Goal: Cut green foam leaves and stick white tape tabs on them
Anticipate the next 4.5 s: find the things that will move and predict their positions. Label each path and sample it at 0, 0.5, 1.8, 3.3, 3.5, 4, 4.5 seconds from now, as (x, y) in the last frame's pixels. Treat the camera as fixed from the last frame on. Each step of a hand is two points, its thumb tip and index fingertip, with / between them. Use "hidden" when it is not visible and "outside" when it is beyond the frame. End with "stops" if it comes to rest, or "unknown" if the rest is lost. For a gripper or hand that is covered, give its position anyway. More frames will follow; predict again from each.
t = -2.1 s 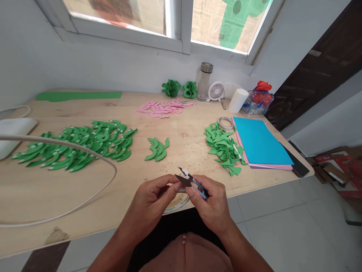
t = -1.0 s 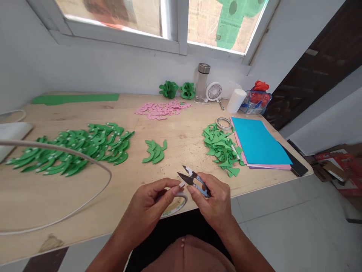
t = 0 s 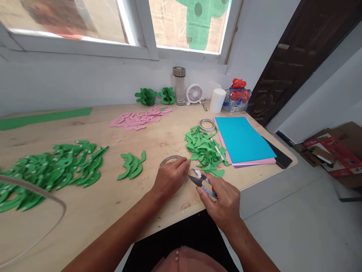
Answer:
blue thread snips: (204, 184) (201, 183) (177, 208) (173, 209) (173, 209) (174, 208) (195, 190)
left hand: (186, 166)/(191, 164) (186, 170)/(193, 164) (166, 189)/(169, 196) (160, 204)/(171, 185) (160, 203)/(171, 187) (159, 203)/(170, 183) (154, 195)/(148, 170)
right hand: (200, 188)/(204, 177) (199, 188)/(202, 177) (178, 211)/(183, 196) (172, 213)/(177, 200) (172, 212)/(177, 199) (173, 211)/(178, 199) (195, 192)/(198, 184)

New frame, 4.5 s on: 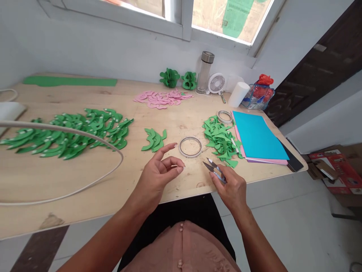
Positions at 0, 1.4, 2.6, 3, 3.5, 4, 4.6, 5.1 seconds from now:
curvy green foam leaf: hidden hidden hidden (154, 139) (150, 160) (154, 185) (162, 168) (162, 135)
left hand: (185, 166)/(177, 145) (169, 168)/(164, 152) (137, 165)/(137, 155) (136, 164)/(137, 155) (126, 162)/(124, 148) (148, 166)/(136, 146) (167, 153)/(154, 129) (164, 124)/(155, 108)
right hand: (213, 174)/(215, 168) (214, 166)/(218, 161) (156, 134)/(157, 134) (152, 132)/(154, 135) (155, 147)/(158, 152) (162, 173)/(164, 176) (170, 159)/(171, 163) (172, 118)/(171, 117)

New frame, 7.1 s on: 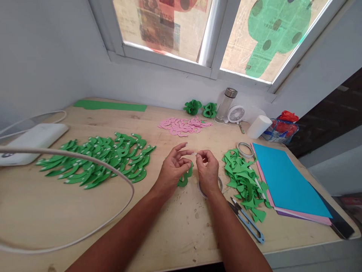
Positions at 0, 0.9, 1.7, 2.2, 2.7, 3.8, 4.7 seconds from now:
left hand: (193, 164)/(187, 145) (185, 158)/(178, 144) stops
right hand: (198, 156)/(197, 157) (189, 159)/(187, 160) stops

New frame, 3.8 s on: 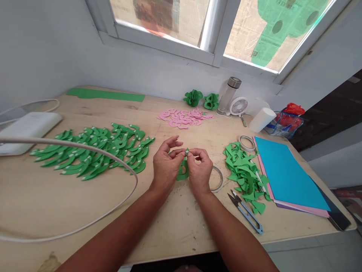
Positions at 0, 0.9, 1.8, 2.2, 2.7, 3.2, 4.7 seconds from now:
curvy green foam leaf: (183, 166) (183, 166) (181, 163) (182, 162) (186, 161) (194, 160) (193, 155)
left hand: (187, 153)/(179, 137) (186, 152)/(178, 138) (180, 152)/(175, 135) (182, 152)/(176, 135) (185, 153)/(179, 135) (191, 157)/(184, 136) (194, 157)/(184, 133)
right hand: (190, 153)/(188, 154) (190, 154)/(187, 155) (187, 157)/(182, 154) (190, 153)/(186, 155) (192, 151)/(191, 154) (200, 147)/(198, 150) (199, 147)/(196, 145)

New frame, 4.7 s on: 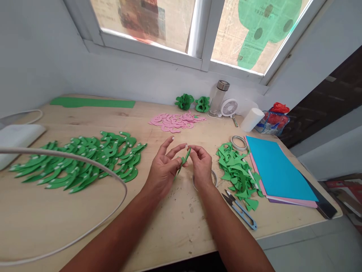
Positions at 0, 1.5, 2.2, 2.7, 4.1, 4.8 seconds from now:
curvy green foam leaf: (185, 158) (178, 157) (189, 157) (182, 151) stops
left hand: (185, 160)/(174, 137) (178, 157)/(166, 136) (187, 165)/(181, 146) (181, 160)/(173, 143) (178, 159)/(176, 142) (178, 159)/(175, 142)
right hand: (190, 150)/(188, 148) (187, 152)/(192, 142) (195, 149)/(202, 140) (195, 148)/(195, 147) (184, 157)/(182, 161) (183, 158)/(181, 161)

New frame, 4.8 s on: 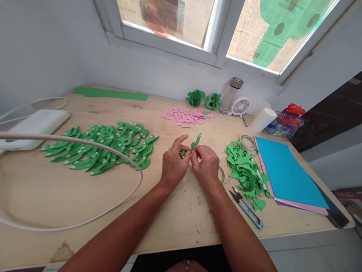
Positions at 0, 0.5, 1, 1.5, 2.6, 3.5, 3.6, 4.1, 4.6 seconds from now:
curvy green foam leaf: (193, 145) (192, 145) (192, 145) (192, 145) (198, 143) (200, 143) stops
left hand: (190, 152)/(188, 136) (189, 152)/(186, 135) (189, 151)/(186, 137) (190, 150)/(182, 135) (194, 151)/(186, 137) (193, 150)/(189, 141) (193, 150)/(190, 142) (195, 151)/(195, 146) (194, 152)/(196, 146)
right hand: (195, 152)/(192, 155) (194, 151)/(192, 154) (195, 151)/(192, 154) (197, 150)/(193, 151) (199, 146)/(199, 151) (203, 145)/(203, 144) (206, 145)/(207, 142) (198, 149)/(196, 147) (197, 150)/(196, 148)

